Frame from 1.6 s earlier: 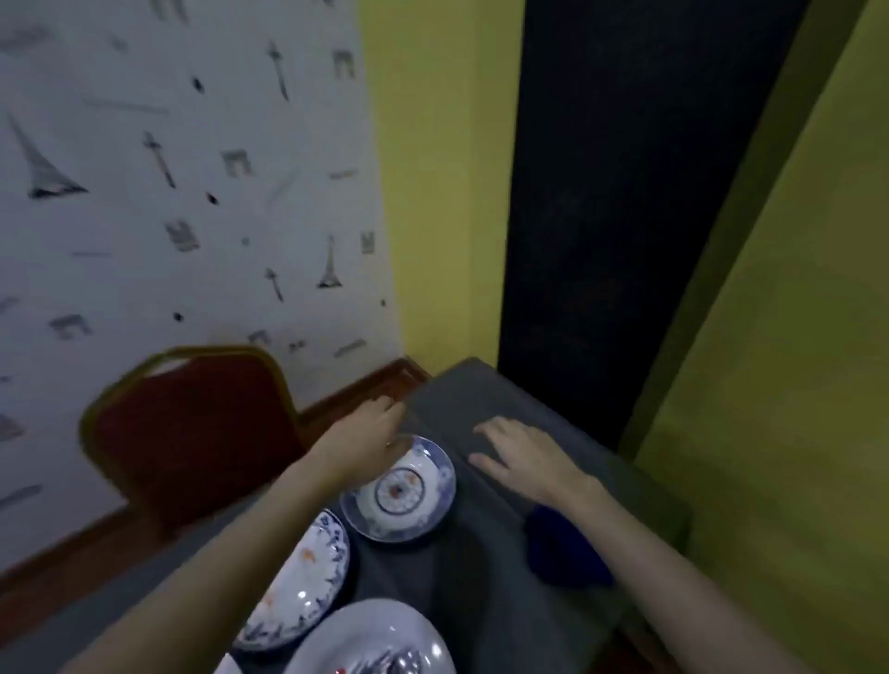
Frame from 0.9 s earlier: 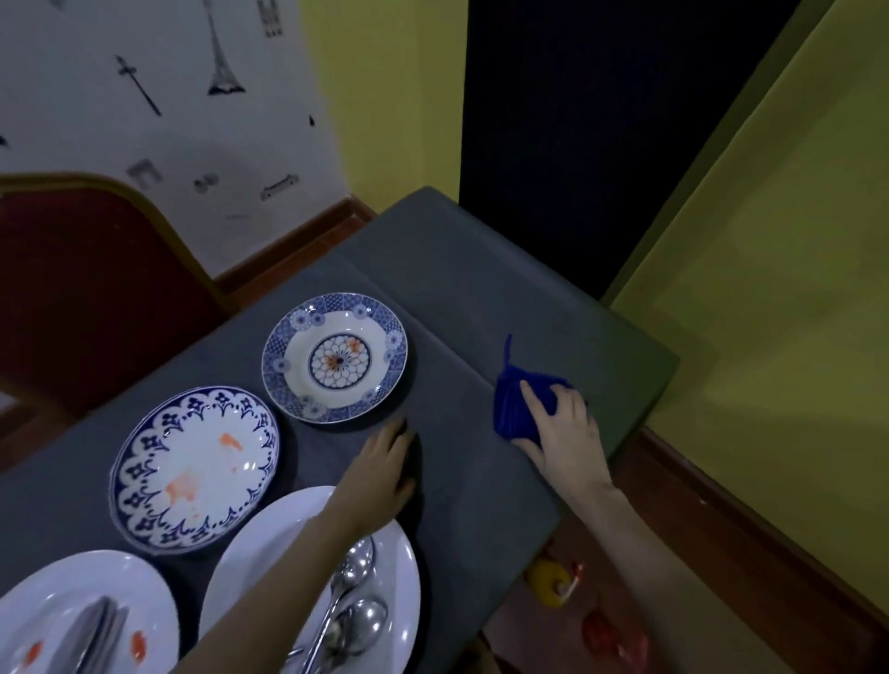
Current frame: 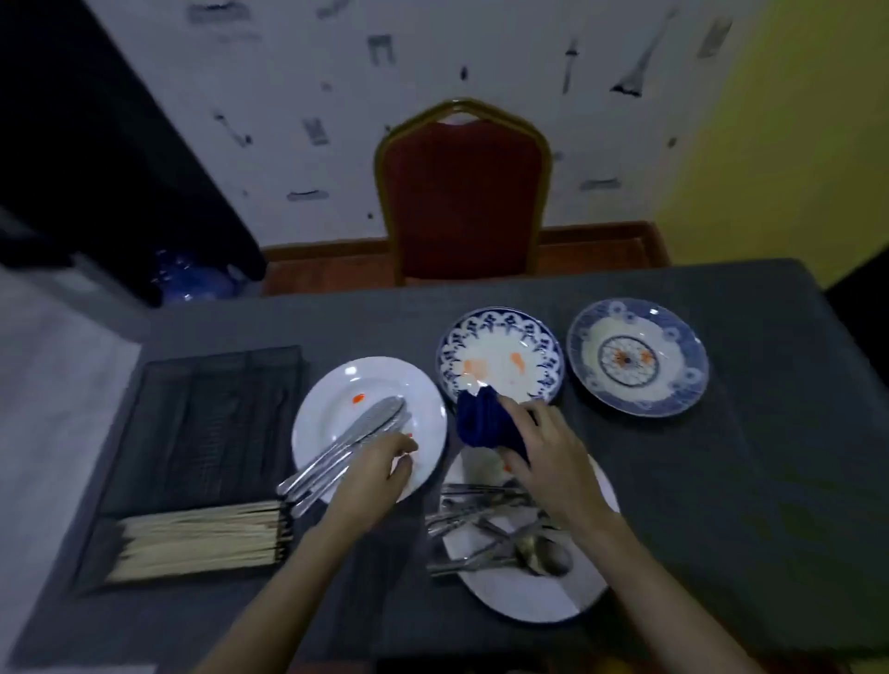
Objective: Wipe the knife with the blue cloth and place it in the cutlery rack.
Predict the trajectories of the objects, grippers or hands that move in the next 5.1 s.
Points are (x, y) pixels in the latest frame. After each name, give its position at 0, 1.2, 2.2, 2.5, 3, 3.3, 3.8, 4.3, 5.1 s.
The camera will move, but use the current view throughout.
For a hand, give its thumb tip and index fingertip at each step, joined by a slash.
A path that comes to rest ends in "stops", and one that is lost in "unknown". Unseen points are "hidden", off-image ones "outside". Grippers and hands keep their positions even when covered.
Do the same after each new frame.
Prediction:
blue cloth: (488, 421) (338, 406) (322, 393) (316, 396) (286, 430) (277, 428) (370, 356) (299, 369) (286, 394)
silver table knife: (340, 445) (336, 419) (324, 425) (316, 428) (301, 437) (293, 432) (272, 429) (286, 417) (271, 412)
left hand: (403, 455)/(414, 447) (324, 438)/(323, 447) (321, 438)/(323, 443) (308, 438)/(325, 451) (307, 445)/(321, 454) (299, 443)/(317, 448) (280, 433)/(299, 443) (304, 421)/(311, 435) (298, 405)/(305, 418)
right hand: (498, 451)/(499, 397) (380, 421)/(387, 379) (378, 407)/(365, 366) (379, 415)/(362, 374) (354, 449)/(335, 414) (343, 448)/(325, 411) (418, 357)/(423, 342) (367, 386)/(355, 346) (351, 412)/(339, 377)

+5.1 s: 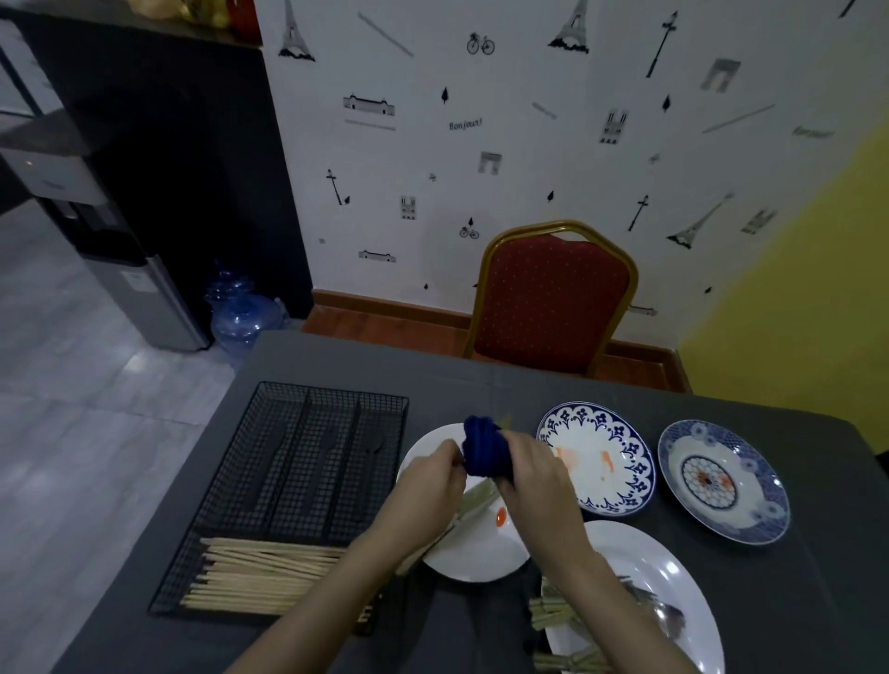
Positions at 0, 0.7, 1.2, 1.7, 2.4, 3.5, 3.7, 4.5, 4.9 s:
blue cloth: (485, 447) (488, 452) (465, 434) (439, 464) (541, 468) (482, 452) (485, 446) (492, 442) (506, 401)
silver table knife: (468, 461) (463, 471) (337, 452) (260, 459) (277, 469) stops
silver table knife: (444, 517) (444, 517) (444, 517) (444, 517) (448, 510) (471, 477) (476, 473) (472, 475) (472, 446)
left hand: (458, 458)/(460, 472) (457, 468)/(459, 482) (337, 470)/(342, 478) (250, 478)/(262, 484) (426, 503)/(421, 502) (461, 483)/(471, 509) (464, 478)/(475, 501) (464, 476)/(475, 500) (456, 457)/(466, 481)
right hand: (497, 475)/(494, 439) (504, 470)/(500, 444) (473, 444)/(473, 429) (444, 472)/(438, 454) (546, 469)/(549, 454) (501, 478)/(490, 433) (501, 475)/(492, 428) (511, 464)/(497, 423) (523, 425)/(517, 385)

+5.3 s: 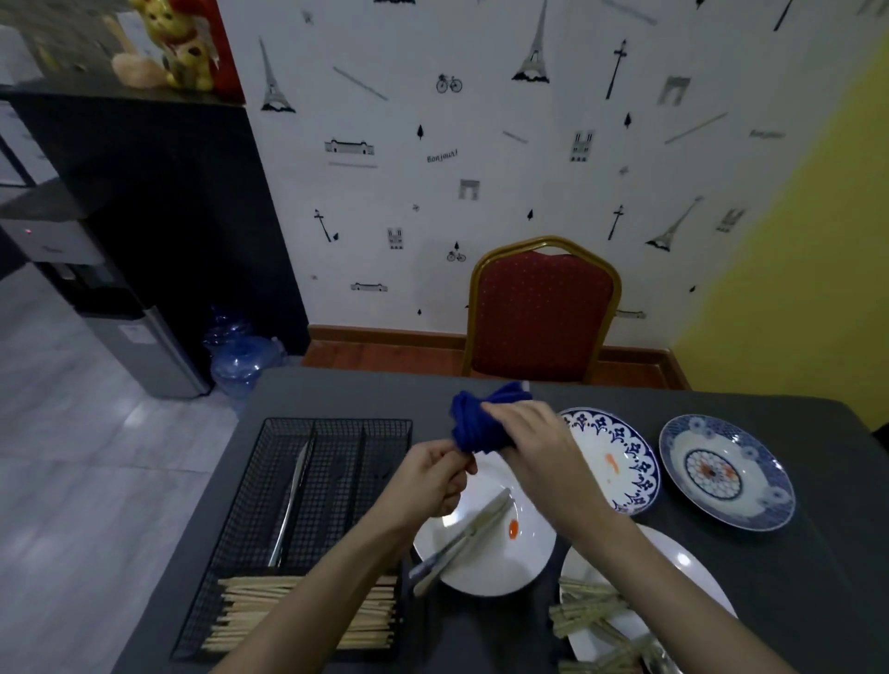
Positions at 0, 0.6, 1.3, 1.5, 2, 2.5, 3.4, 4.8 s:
blue cloth: (482, 418) (556, 384) (512, 409) (514, 399) (484, 419) (515, 392) (444, 421) (577, 478)
silver table knife: (469, 447) (486, 450) (489, 444) (486, 441) (478, 443) (479, 434) (294, 487) (276, 502)
left hand: (463, 454)/(473, 476) (459, 464)/(471, 496) (476, 451)/(486, 472) (471, 447)/(483, 469) (469, 444)/(480, 464) (461, 442)/(473, 464) (287, 511)/(304, 521) (463, 526)/(443, 537)
right hand: (497, 451)/(488, 408) (564, 403)/(559, 375) (527, 436)/(517, 395) (535, 424)/(523, 385) (505, 458)/(493, 414) (534, 419)/(522, 378) (464, 433)/(452, 403) (593, 492)/(589, 463)

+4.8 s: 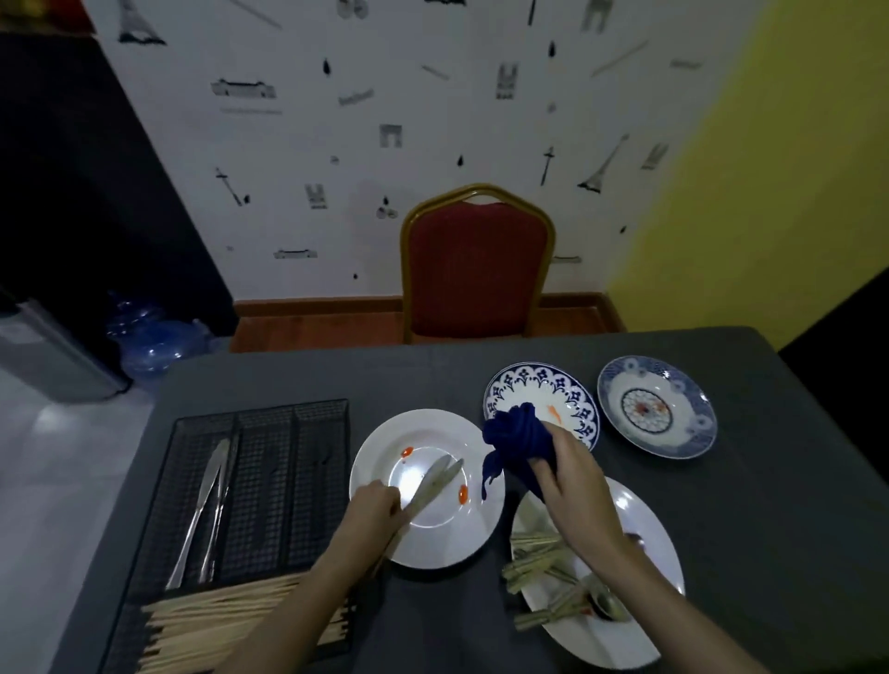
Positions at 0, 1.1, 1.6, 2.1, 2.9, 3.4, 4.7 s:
blue cloth: (518, 442) (412, 380) (417, 369) (407, 388) (488, 315) (420, 369) (431, 384)
silver table knife: (410, 507) (408, 411) (408, 416) (399, 426) (399, 427) (404, 421) (408, 424)
left hand: (410, 503)/(391, 517) (402, 423)/(421, 436) (395, 430)/(415, 446) (390, 437)/(408, 451) (377, 444)/(399, 462) (391, 428)/(405, 448) (396, 425)/(409, 445)
right hand: (534, 454)/(529, 424) (435, 406)/(425, 367) (436, 387)/(426, 352) (430, 410)/(421, 374) (502, 325)/(504, 296) (438, 390)/(432, 355) (449, 414)/(439, 374)

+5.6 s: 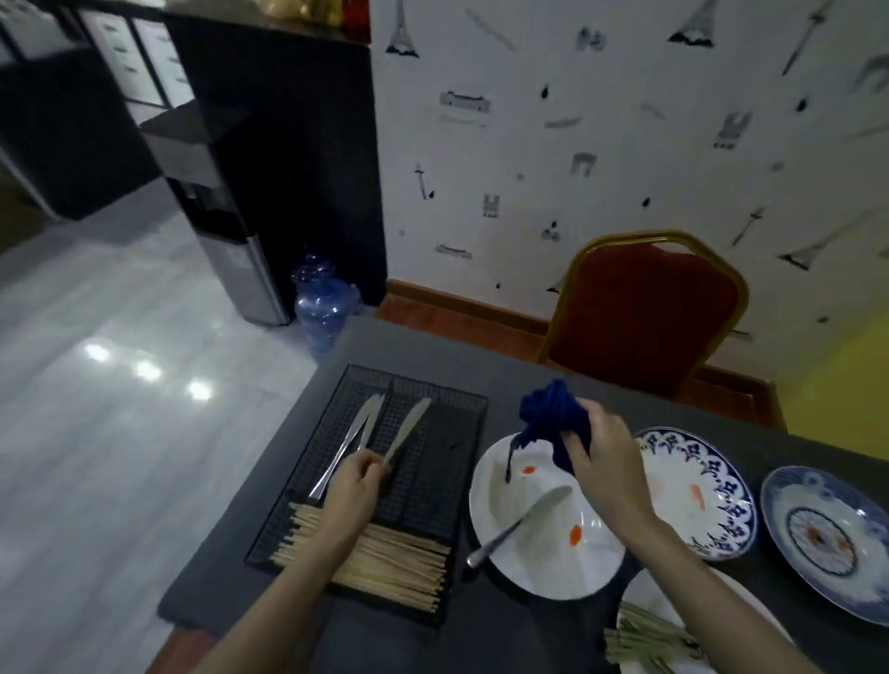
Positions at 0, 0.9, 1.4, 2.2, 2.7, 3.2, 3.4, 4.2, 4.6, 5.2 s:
blue cloth: (553, 418) (589, 449) (688, 501) (603, 415) (604, 402) (610, 391) (628, 384) (602, 384) (639, 372) (601, 396)
silver table knife: (392, 449) (367, 437) stops
silver table knife: (520, 524) (520, 524) (529, 484) (576, 441) (574, 436) (577, 424) (584, 425) (573, 420) (580, 422) (580, 419)
left hand: (380, 469)/(391, 479) (489, 448)/(486, 456) (522, 491)/(521, 497) (571, 445)/(586, 467) (565, 438)/(577, 464) (570, 427)/(584, 452) (573, 427)/(587, 456) (559, 424)/(575, 450) (560, 427)/(578, 458) (576, 429)/(582, 436)
right hand: (565, 430)/(563, 402) (601, 463)/(602, 433) (702, 513)/(708, 489) (610, 445)/(621, 405) (620, 427)/(627, 388) (619, 420)/(624, 380) (640, 406)/(648, 370) (620, 419)/(619, 376) (656, 392)/(656, 362) (611, 432)/(613, 388)

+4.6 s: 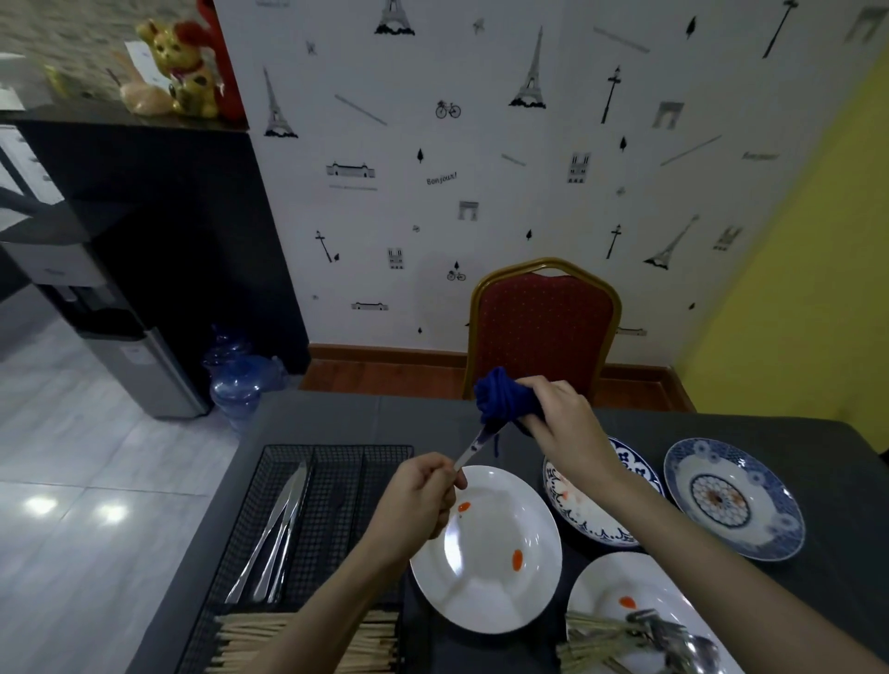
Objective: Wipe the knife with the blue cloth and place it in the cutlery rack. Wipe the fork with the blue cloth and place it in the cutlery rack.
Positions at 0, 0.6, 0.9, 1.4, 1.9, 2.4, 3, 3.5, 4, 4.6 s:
blue cloth: (504, 397) (472, 429) (468, 428) (469, 422) (466, 421) (423, 478) (579, 527) (835, 661) (760, 579) (521, 475)
silver table knife: (464, 457) (463, 454) (459, 452) (448, 460) (331, 499) (271, 530) (279, 532) stops
silver fork: hidden hidden hidden hidden hidden hidden hidden (607, 625) (591, 573) (507, 519)
left hand: (445, 468)/(465, 491) (459, 465)/(465, 470) (451, 460)/(461, 468) (435, 466)/(443, 478) (314, 515)/(325, 525) (269, 546)/(281, 549) (483, 531)/(489, 535) (597, 612)/(593, 604) (573, 575)/(580, 590) (492, 522)/(513, 545)
right hand: (522, 411)/(515, 386) (488, 459)/(479, 419) (485, 451)/(475, 416) (487, 445)/(474, 411) (479, 433)/(477, 412) (437, 484)/(429, 462) (597, 533)/(599, 516) (855, 672)/(864, 654) (775, 584)/(781, 568) (536, 498)/(534, 455)

